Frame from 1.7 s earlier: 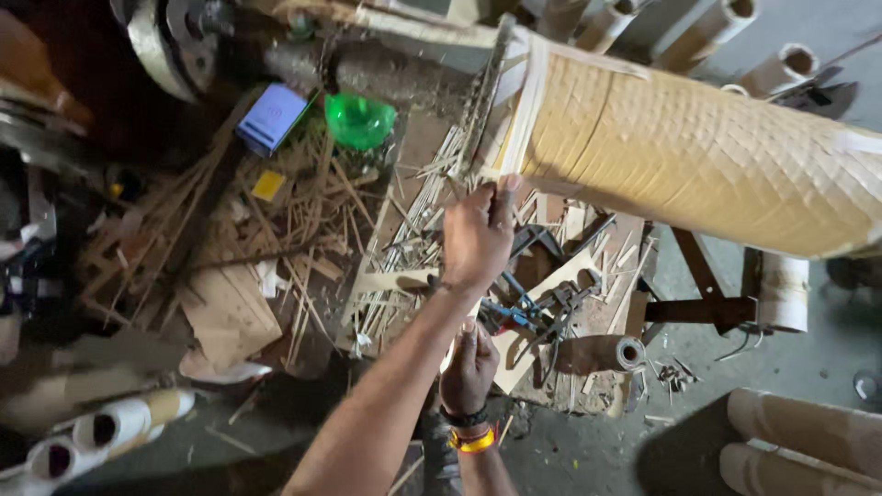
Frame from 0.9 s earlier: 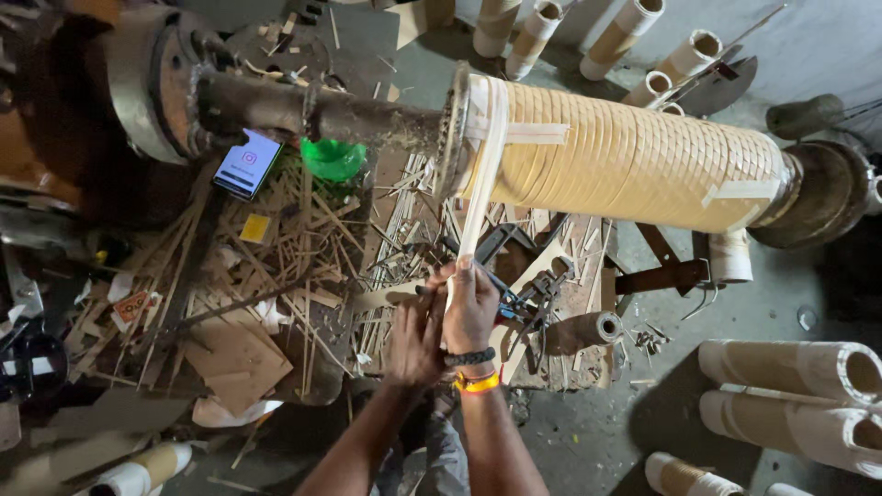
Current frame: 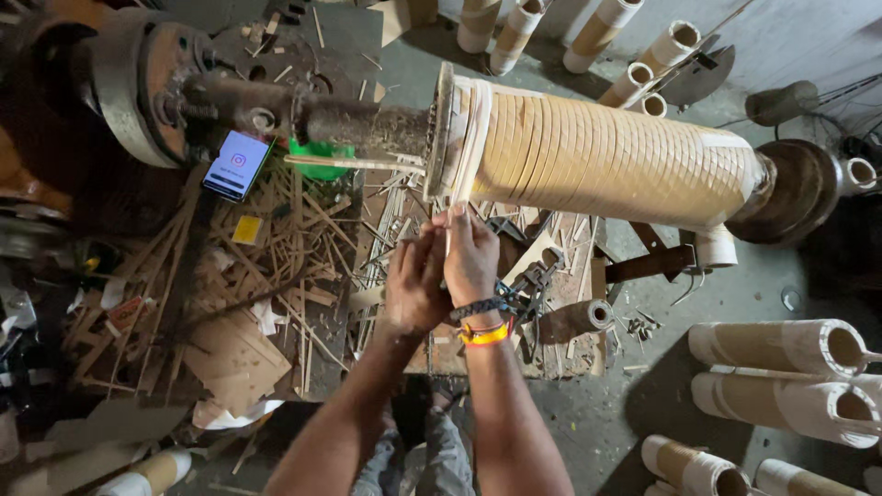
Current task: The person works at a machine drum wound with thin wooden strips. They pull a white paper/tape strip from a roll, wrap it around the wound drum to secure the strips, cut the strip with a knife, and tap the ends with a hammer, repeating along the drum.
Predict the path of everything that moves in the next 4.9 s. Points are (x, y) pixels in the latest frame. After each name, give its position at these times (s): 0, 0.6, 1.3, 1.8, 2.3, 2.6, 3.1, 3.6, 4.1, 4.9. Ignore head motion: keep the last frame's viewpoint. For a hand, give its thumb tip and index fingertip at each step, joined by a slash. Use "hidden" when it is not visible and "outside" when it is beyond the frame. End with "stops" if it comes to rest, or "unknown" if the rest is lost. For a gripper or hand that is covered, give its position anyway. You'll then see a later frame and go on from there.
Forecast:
white tape roll: (446, 255) (417, 245) (462, 227) (492, 206) hidden hidden hidden (477, 223) (445, 264) (448, 240)
metal hammer: hidden hidden hidden hidden hidden (26, 282) outside (631, 372) (574, 415) (609, 207)
left hand: (452, 268)/(436, 226) (426, 251)/(410, 236) (458, 239)/(449, 228) (484, 222)/(478, 220) (391, 259)/(390, 258) (361, 273)/(361, 274) (446, 213)/(443, 214) (485, 239)/(463, 222) (457, 268)/(430, 261) (463, 240)/(440, 253)
right hand: (459, 206)/(437, 221) (437, 210)/(414, 220) (507, 328)/(501, 308) (186, 325)/(182, 295) outside/(18, 278) outside/(9, 259) outside (623, 283)/(602, 285) (582, 417)/(572, 419) (580, 250)/(556, 254)

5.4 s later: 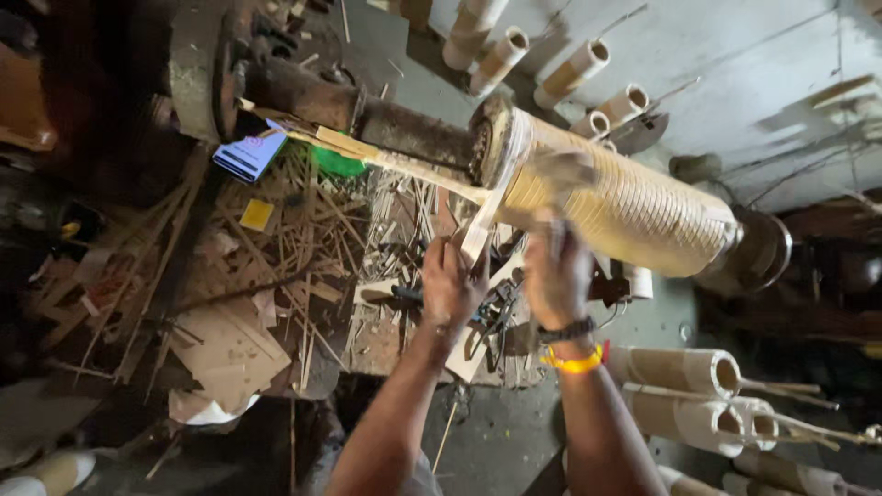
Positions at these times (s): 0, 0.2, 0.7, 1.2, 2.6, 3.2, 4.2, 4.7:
white tape roll: (473, 245) (475, 242) (475, 237) (475, 238) (477, 237) (470, 256) (489, 231) (484, 245)
metal hammer: (558, 204) (581, 189) (585, 193) (535, 209) (562, 230) (560, 239) (670, 231) (639, 256)
left hand: (478, 261)/(462, 247) (485, 250)/(467, 239) (485, 246)/(464, 243) (486, 240)/(465, 236) (485, 245)/(463, 224) (479, 262)/(457, 248) (498, 243)/(476, 233) (489, 262)/(471, 242)
right hand: (556, 214)/(543, 238) (565, 217)/(549, 242) (583, 223)/(561, 241) (532, 240)/(521, 263) (531, 242)/(525, 262) (563, 262)/(535, 283) (607, 263)/(580, 270) (587, 274)/(565, 275)

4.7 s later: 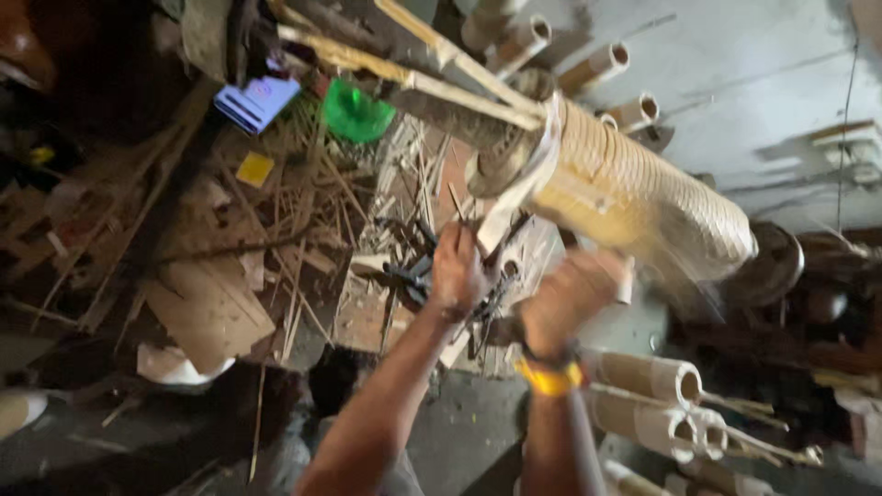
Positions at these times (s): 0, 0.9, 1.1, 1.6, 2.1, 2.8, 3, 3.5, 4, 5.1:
white tape roll: (489, 234) (492, 226) (487, 235) (480, 229) (472, 237) (487, 243) (500, 239) (498, 247) (507, 235) (522, 243)
metal hammer: (655, 269) (544, 202) (699, 311) (536, 196) (622, 209) (647, 186) (575, 199) (650, 214) (603, 194) (654, 182)
left hand: (491, 253)/(477, 230) (495, 245)/(480, 212) (489, 257)/(471, 228) (491, 245)/(469, 231) (478, 255)/(466, 229) (485, 258)/(475, 229) (499, 259)/(484, 234) (512, 266)/(487, 232) (512, 250)/(494, 231) (525, 259)/(511, 227)
right hand: (598, 281)/(573, 277) (548, 245)/(549, 245) (625, 280)/(594, 260) (555, 219)/(545, 239) (591, 249)/(561, 262) (615, 232)/(588, 259) (617, 240)/(589, 264) (611, 260)/(597, 239) (629, 221)/(603, 234) (656, 241)/(621, 267)

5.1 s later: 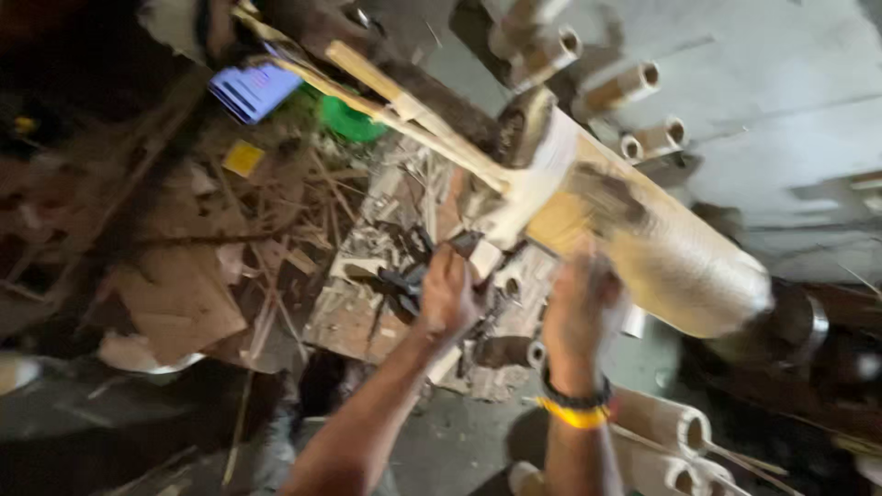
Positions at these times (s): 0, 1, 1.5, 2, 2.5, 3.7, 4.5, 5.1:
white tape roll: (484, 259) (493, 252) (507, 261) (529, 259) (528, 259) (546, 268) (593, 251) (617, 257)
metal hammer: (601, 214) (671, 281) (602, 235) (777, 340) (626, 228) (711, 282) (855, 280) (788, 208)
left hand: (487, 275)/(473, 243) (492, 272)/(480, 242) (513, 281)/(495, 250) (525, 284)/(509, 258) (512, 270)/(509, 244) (547, 287)/(529, 262) (585, 287)/(580, 244) (599, 282)/(588, 247)
right hand: (596, 271)/(566, 293) (607, 301)/(581, 298) (596, 266)/(574, 298) (684, 301)/(610, 307) (625, 276)/(600, 281) (671, 297)/(636, 319) (774, 309)/(702, 309) (826, 282)/(745, 316)

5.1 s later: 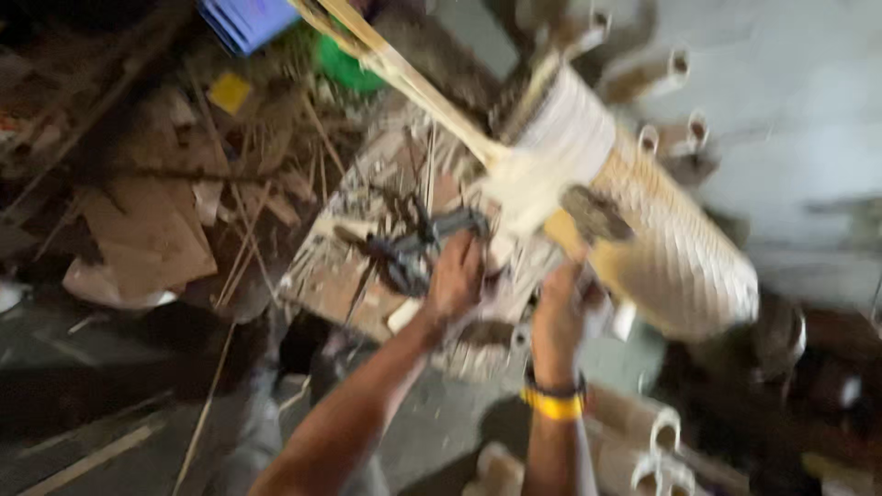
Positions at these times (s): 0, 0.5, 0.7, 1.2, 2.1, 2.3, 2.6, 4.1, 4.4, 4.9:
white tape roll: (499, 249) (495, 253) (499, 250) (458, 252) (457, 249) (458, 249) (456, 249) (416, 283) (405, 288) (413, 294)
metal hammer: (590, 227) (653, 355) (602, 252) (560, 293) (561, 299) (500, 243) (496, 240) (449, 299) stops
left hand: (487, 267)/(477, 240) (489, 268)/(482, 241) (485, 265)/(481, 241) (457, 267)/(445, 244) (457, 265)/(448, 242) (446, 265)/(446, 237) (457, 265)/(441, 239) (428, 282)/(412, 266) (410, 301)/(397, 289) (476, 196)/(468, 182)
right hand: (594, 279)/(561, 299) (600, 339)/(556, 312) (581, 305)/(559, 292) (541, 292)/(514, 284) (528, 285)/(500, 290) (510, 269)/(491, 284) (483, 276)/(490, 272) (417, 269)/(409, 253) (423, 271)/(395, 261) (437, 273)/(421, 278)

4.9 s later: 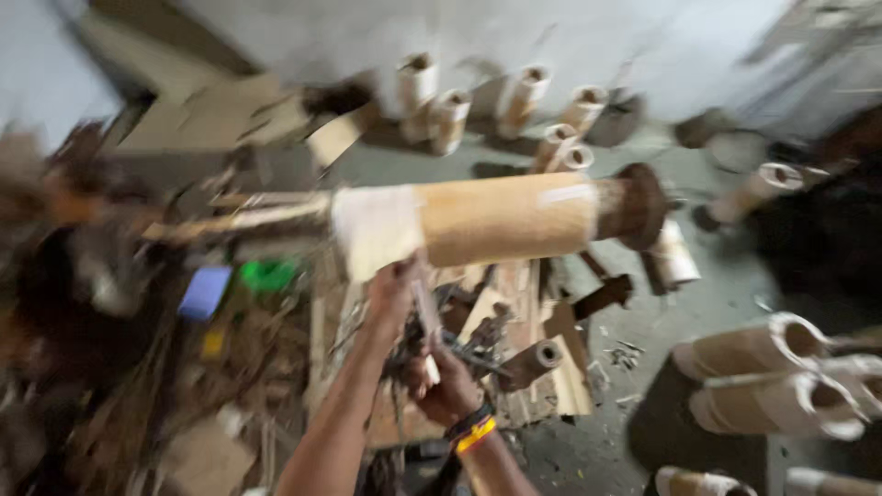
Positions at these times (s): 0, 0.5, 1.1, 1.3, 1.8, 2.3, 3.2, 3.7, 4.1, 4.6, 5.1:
white tape roll: (431, 368) (432, 341) (445, 345) (457, 352) (502, 340) (528, 334) (576, 384) (570, 372) (575, 377) (581, 388) (601, 407)
metal hammer: (475, 361) hidden hidden hidden hidden hidden hidden hidden hidden hidden (523, 354)
left hand: (417, 251)/(409, 246) (404, 214)/(414, 235) (414, 223)/(422, 246) (421, 232)/(430, 243) (460, 229)/(465, 241) (491, 231)/(493, 244) (533, 249)/(538, 258) (539, 257)/(534, 267) (535, 244)/(535, 253) (537, 262)/(534, 274) (502, 344)/(504, 363)
right hand: (440, 335)/(428, 349) (432, 314)/(428, 333) (446, 318)/(440, 336) (455, 317)/(444, 328) (504, 315)/(488, 329) (531, 310)/(516, 327) (582, 363)/(564, 374) (579, 350)/(566, 358) (582, 360)/(563, 368) (588, 359)/(577, 381) (605, 383)/(597, 402)

